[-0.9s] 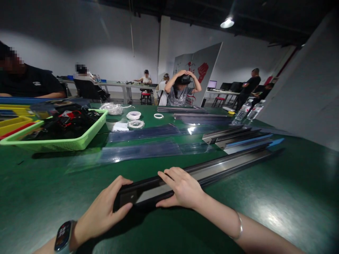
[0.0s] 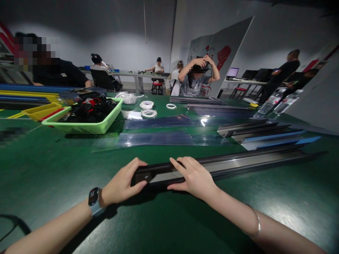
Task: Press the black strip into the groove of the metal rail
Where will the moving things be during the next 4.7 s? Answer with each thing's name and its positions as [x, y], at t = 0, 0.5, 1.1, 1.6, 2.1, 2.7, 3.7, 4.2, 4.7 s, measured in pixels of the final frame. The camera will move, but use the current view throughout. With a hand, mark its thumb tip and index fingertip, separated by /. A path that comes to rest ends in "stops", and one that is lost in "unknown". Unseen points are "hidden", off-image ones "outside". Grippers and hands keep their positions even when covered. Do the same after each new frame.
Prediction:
metal rail with black edge strips: [225, 165] [223, 166] [222, 167] [218, 165] stops
clear plastic film sheet: [167, 140] [167, 140] [167, 140] [173, 138] [174, 137] [177, 137] [177, 135] stops
left hand: [146, 182]/[148, 168] [143, 179]/[147, 168] [119, 149]/[124, 144] [117, 146]/[118, 138] [118, 145]/[113, 134] [113, 139]/[108, 130] [113, 141]/[115, 141] [111, 140]/[115, 140] [111, 139]/[113, 138]
right hand: [170, 188]/[172, 160] [169, 188]/[171, 159] [164, 184]/[164, 158] [146, 150]/[145, 132] [148, 147]/[151, 132] [148, 141]/[151, 138] [148, 134]/[152, 134] [148, 135]/[152, 134] [149, 131]/[153, 132]

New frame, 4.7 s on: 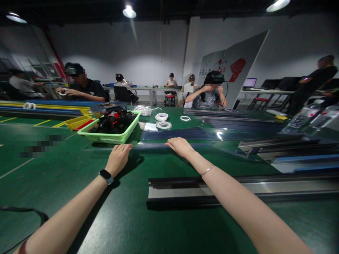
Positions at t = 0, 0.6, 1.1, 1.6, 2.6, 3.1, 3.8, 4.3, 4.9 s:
metal rail with black edge strips: [250, 188] [250, 188] [250, 188] [250, 188] [255, 193] [259, 194] [250, 190] stops
clear plastic film sheet: [195, 149] [194, 145] [179, 145] [218, 139] [252, 187] [268, 196] [258, 188] stops
left hand: [131, 150]/[133, 149] [129, 148]/[129, 144] [100, 133]/[98, 124] [154, 166]/[163, 161] [166, 208]/[176, 195] [163, 210]/[170, 204] [162, 204]/[167, 197] [162, 204]/[165, 198] [162, 204]/[164, 199]
right hand: [166, 144]/[170, 145] [167, 141]/[171, 142] [184, 143]/[185, 143] [337, 102]/[334, 97] [325, 202]/outside [203, 221]/[203, 192] [202, 203]/[208, 195] [202, 203]/[210, 200] [202, 202]/[212, 202]

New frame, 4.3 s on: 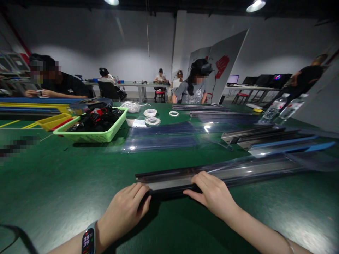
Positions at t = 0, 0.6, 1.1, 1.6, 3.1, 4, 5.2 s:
metal rail with black edge strips: [228, 174] [229, 174] [230, 175] [230, 175] [241, 179] [227, 173] [214, 172]
clear plastic film sheet: [233, 171] [234, 172] [236, 173] [236, 173] [248, 179] [230, 172] [215, 169]
right hand: [187, 191]/[194, 188] [187, 190]/[197, 189] [187, 190]/[193, 186] [187, 190]/[187, 180] [187, 193]/[187, 181] [153, 207]/[155, 191] [152, 200]/[147, 187]

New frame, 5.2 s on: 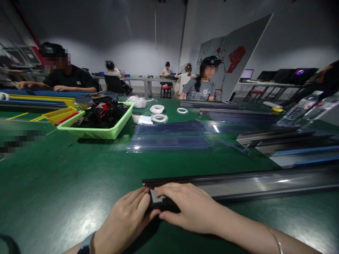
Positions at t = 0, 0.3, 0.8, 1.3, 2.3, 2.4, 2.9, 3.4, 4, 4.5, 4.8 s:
metal rail with black edge strips: [238, 187] [240, 186] [244, 186] [244, 187] [247, 187] stops
clear plastic film sheet: [243, 186] [244, 185] [249, 185] [249, 186] [252, 186] stops
right hand: [162, 217]/[155, 198] [164, 214]/[157, 200] [163, 214]/[157, 202] [165, 213]/[163, 203] [162, 219]/[160, 195] [162, 218]/[159, 192] [162, 218]/[157, 190] [163, 215]/[159, 191] [164, 212]/[164, 197] stops

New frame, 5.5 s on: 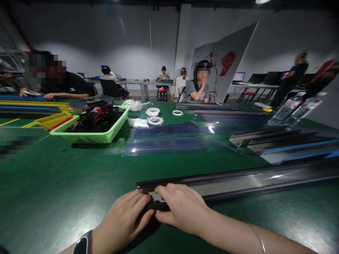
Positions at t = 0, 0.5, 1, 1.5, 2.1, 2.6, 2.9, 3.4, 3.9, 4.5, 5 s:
metal rail with black edge strips: [236, 183] [242, 186] [255, 192] [238, 187] [239, 189] [239, 188] [241, 188] stops
clear plastic film sheet: [240, 182] [247, 185] [261, 191] [242, 186] [243, 188] [243, 187] [246, 187] stops
left hand: [151, 212]/[154, 204] [150, 209]/[147, 215] [151, 219]/[143, 215] [166, 213]/[155, 205] [165, 210]/[156, 204] [163, 208]/[157, 202] [162, 209]/[157, 204] [161, 210]/[160, 201] [160, 209]/[159, 208] stops
right hand: [157, 215]/[161, 200] [156, 215]/[163, 200] [163, 220]/[167, 202] [162, 217]/[166, 203] [165, 214]/[163, 201] [165, 215]/[159, 193] [164, 217]/[157, 190] [165, 217]/[156, 190] [164, 214]/[156, 188] [164, 214]/[158, 188] [165, 214]/[159, 190]

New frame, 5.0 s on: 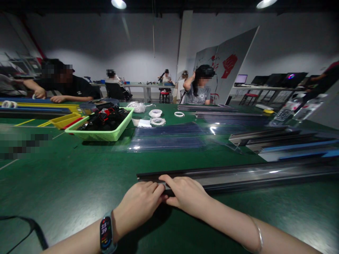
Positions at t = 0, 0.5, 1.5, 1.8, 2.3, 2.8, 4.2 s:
right hand: [167, 201]/[162, 180] [167, 200]/[162, 182] [167, 200]/[162, 181] [167, 201]/[162, 181] [168, 200]/[170, 184] stops

